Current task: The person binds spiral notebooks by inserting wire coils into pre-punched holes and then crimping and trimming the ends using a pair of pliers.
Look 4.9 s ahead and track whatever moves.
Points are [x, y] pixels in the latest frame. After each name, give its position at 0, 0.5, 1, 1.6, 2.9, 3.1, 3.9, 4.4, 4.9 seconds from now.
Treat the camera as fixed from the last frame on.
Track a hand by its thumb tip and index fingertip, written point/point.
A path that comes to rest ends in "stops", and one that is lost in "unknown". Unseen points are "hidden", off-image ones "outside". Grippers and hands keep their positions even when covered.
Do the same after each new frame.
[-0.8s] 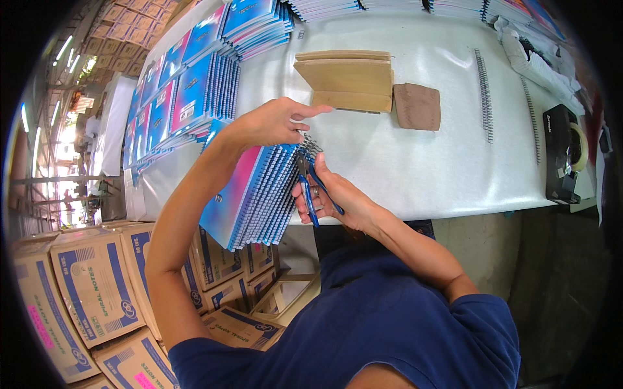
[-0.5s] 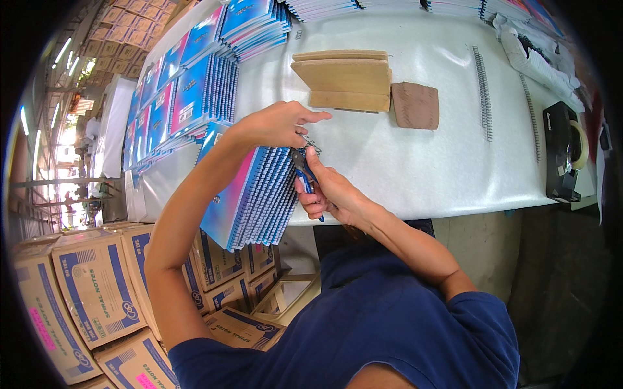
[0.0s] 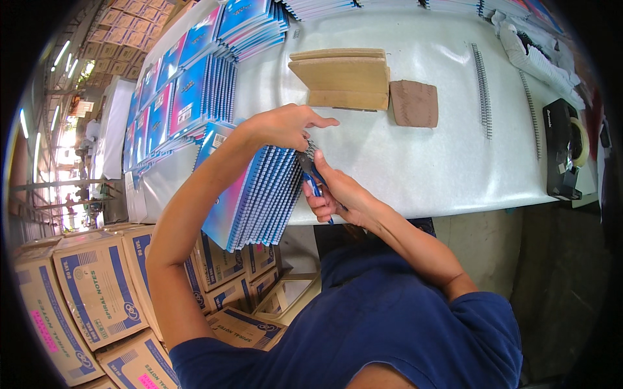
blue-handled pliers: [311, 179] [308, 179] [312, 180] [316, 182] [320, 189] [320, 188] [322, 190] [320, 187] [392, 165]
left hand: [301, 145]/[339, 122] [299, 148]/[332, 127] [301, 150]/[336, 128] [298, 145]/[336, 124] [300, 145]/[340, 116] [302, 147]/[343, 117] [306, 150]/[347, 122] [315, 159]/[346, 119] [337, 152]/[359, 109]
right hand: [323, 151]/[305, 195] [316, 150]/[302, 193] [322, 151]/[307, 194] [324, 151]/[306, 194] [326, 160]/[309, 198] [326, 159]/[309, 197] [329, 162]/[311, 198] [323, 159]/[312, 192] [380, 158]/[380, 183]

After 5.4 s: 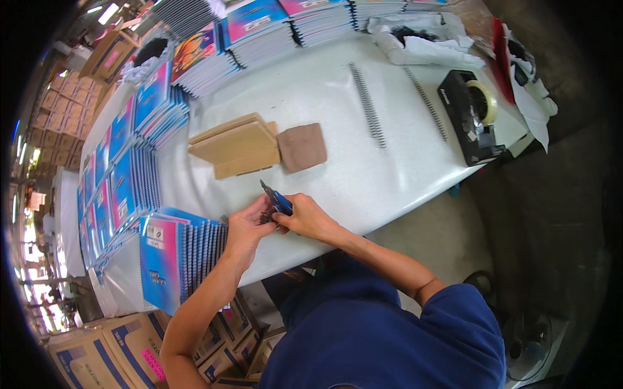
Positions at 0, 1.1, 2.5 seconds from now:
blue-handled pliers: [278, 200] [410, 27] [217, 203]
left hand: [278, 224]/[270, 194] [343, 46]/[335, 37] [232, 289]/[203, 297]
right hand: [275, 216]/[278, 216] [401, 30]/[403, 28] [231, 210]/[221, 202]

